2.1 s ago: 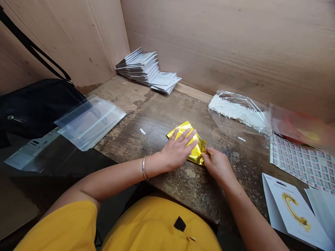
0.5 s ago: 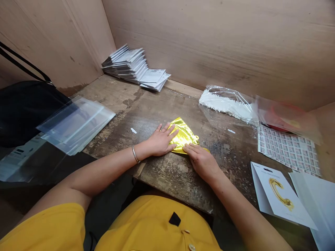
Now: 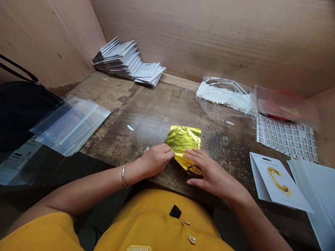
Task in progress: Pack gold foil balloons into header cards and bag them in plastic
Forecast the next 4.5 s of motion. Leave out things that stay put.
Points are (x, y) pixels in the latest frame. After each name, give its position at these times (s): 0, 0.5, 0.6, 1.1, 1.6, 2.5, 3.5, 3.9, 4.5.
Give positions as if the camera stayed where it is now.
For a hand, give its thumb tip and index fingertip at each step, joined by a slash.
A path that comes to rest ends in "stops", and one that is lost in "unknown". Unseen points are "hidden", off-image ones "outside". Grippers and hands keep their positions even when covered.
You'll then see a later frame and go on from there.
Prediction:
gold foil balloon: (184, 145) (187, 140) (186, 140) (185, 140) (185, 139) (187, 163) (187, 153) (187, 152) (183, 151)
left hand: (174, 156)/(172, 159) (172, 147)/(170, 149) (171, 145)/(170, 145) (171, 143)/(173, 143) (176, 156)/(183, 149) (174, 182)/(185, 163) (177, 158)/(172, 161) (180, 160)/(187, 158) (172, 163)/(178, 153)
right hand: (187, 175)/(181, 155) (195, 153)/(193, 156) (195, 150)/(195, 156) (194, 149)/(196, 155) (187, 157)/(182, 146) (203, 170)/(191, 162) (197, 160)/(200, 168) (197, 156)/(200, 162) (190, 162)/(187, 152)

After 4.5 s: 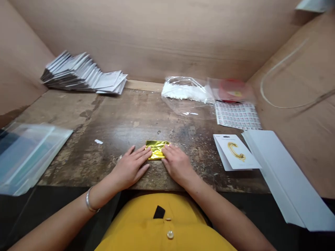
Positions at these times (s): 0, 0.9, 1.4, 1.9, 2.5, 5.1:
gold foil balloon: (157, 150) (231, 157) (296, 182) (155, 149) hidden hidden
white header card with gold letter C: (236, 152) (236, 152) (228, 146) (145, 138) (157, 145) hidden
left hand: (148, 165)/(153, 153) (193, 146)/(198, 132) (217, 136)/(219, 137) (134, 129)/(135, 127) (149, 159)/(153, 144) outside
right hand: (165, 158)/(161, 150) (244, 167)/(239, 162) (305, 192)/(297, 188) (162, 146)/(164, 145) (165, 147)/(164, 140) unknown

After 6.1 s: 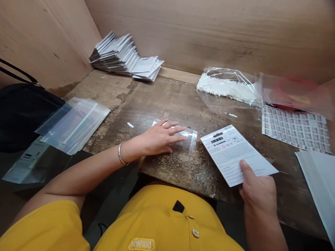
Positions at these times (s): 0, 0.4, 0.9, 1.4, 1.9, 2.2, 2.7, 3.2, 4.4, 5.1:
white header card with gold letter C: (236, 155) (224, 145) (223, 148) (213, 149) (220, 150) (214, 149) (219, 147) (220, 149) (212, 151) (206, 159)
left hand: (173, 149)/(186, 137) (184, 148)/(186, 129) (184, 149)/(186, 130) (184, 149)/(188, 134) (183, 152)/(189, 135) (184, 152)/(188, 134) (186, 150)/(188, 133) (186, 150)/(188, 133) (186, 150)/(188, 132) (183, 155)/(188, 136)
right hand: (239, 159)/(241, 156) (229, 152)/(228, 151) (227, 154)/(226, 154) (219, 154)/(218, 154) (226, 156)/(226, 157) (220, 155)/(219, 157) (224, 155)/(224, 152) (225, 156)/(225, 156) (217, 155)/(216, 156) (213, 161)/(207, 152)

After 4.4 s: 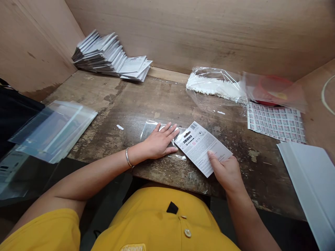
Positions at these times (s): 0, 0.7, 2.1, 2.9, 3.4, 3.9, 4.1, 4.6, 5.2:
white header card with gold letter C: (203, 148) (197, 157) (196, 144) (191, 144) (194, 145) (191, 141) (191, 135) (184, 136) (181, 135)
small clear plastic bag: (163, 138) (165, 141) (186, 127) (177, 124) (185, 128) (191, 133) (191, 131) (184, 135) (181, 137)
left hand: (178, 149)/(179, 132) (175, 154)/(180, 135) (171, 140)/(179, 136) (193, 150)/(183, 137) (199, 154)/(191, 145) (195, 157)/(192, 151) (196, 158)/(193, 153) (191, 158)/(190, 155) (189, 160)/(187, 160)
right hand: (208, 152)/(207, 153) (203, 158)/(198, 149) (190, 156)/(197, 137) (197, 149)/(193, 144) (198, 147)/(192, 147) (200, 165)/(195, 161) (196, 157)/(191, 154) (192, 156)/(186, 154) (192, 152)/(196, 150)

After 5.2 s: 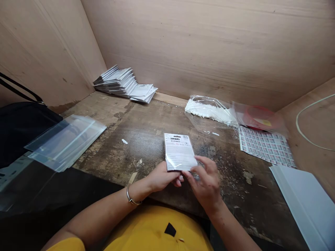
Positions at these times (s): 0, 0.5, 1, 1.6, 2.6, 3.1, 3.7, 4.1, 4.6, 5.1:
white straw: hidden hidden hidden (215, 134) (189, 157) (189, 155) (186, 147) hidden hidden hidden
left hand: (186, 175)/(184, 176) (179, 176)/(178, 176) (186, 174)/(184, 153) (189, 168)/(184, 154) (185, 169)/(184, 143) (185, 170)/(184, 144) (184, 169)/(184, 144) (162, 176)/(171, 173) stops
right hand: (189, 168)/(193, 166) (188, 163)/(191, 168) (205, 119)/(205, 119) (224, 144)/(223, 143) (194, 169)/(194, 171) (197, 168)/(194, 166) (194, 168)/(190, 164) (194, 181)/(187, 176) (177, 178)/(174, 179) (176, 184)/(170, 182)

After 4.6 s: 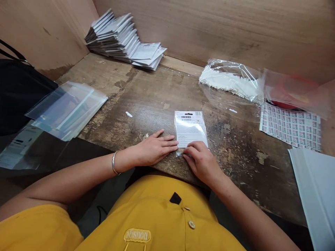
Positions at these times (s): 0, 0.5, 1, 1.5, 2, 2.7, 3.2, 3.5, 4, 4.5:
white header card with gold letter C: (191, 129) (191, 129) (191, 129) (191, 129) (191, 129) (191, 131) (177, 124) (166, 126) stops
small clear plastic bag: (191, 132) (191, 132) (191, 132) (191, 136) (191, 137) (190, 131) (176, 124) (165, 126) stops
bunch of large clear plastic bags: (297, 93) (297, 93) (297, 93) (297, 93) (297, 93) (297, 93) (297, 93) (297, 93) (303, 92) (243, 173)
left hand: (168, 153)/(178, 150) (170, 153)/(179, 150) (170, 152)/(179, 149) (178, 150)/(178, 152) (186, 156)/(188, 150) (173, 133)/(173, 119) (170, 121)/(165, 107) (159, 129)/(160, 117) (164, 136)/(169, 130) (165, 136)/(170, 129)
right hand: (186, 154)/(182, 155) (184, 160)/(178, 157) (180, 152)/(177, 153) (234, 173)/(233, 179) unknown

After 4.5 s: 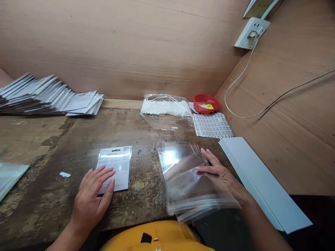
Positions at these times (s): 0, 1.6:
bunch of large clear plastic bags: (195, 180) (191, 162)
yellow sticker strip: (207, 107) (204, 89)
left hand: (112, 183)/(115, 173) (168, 193)/(172, 188)
right hand: (202, 170)/(195, 167) (203, 95)/(207, 90)

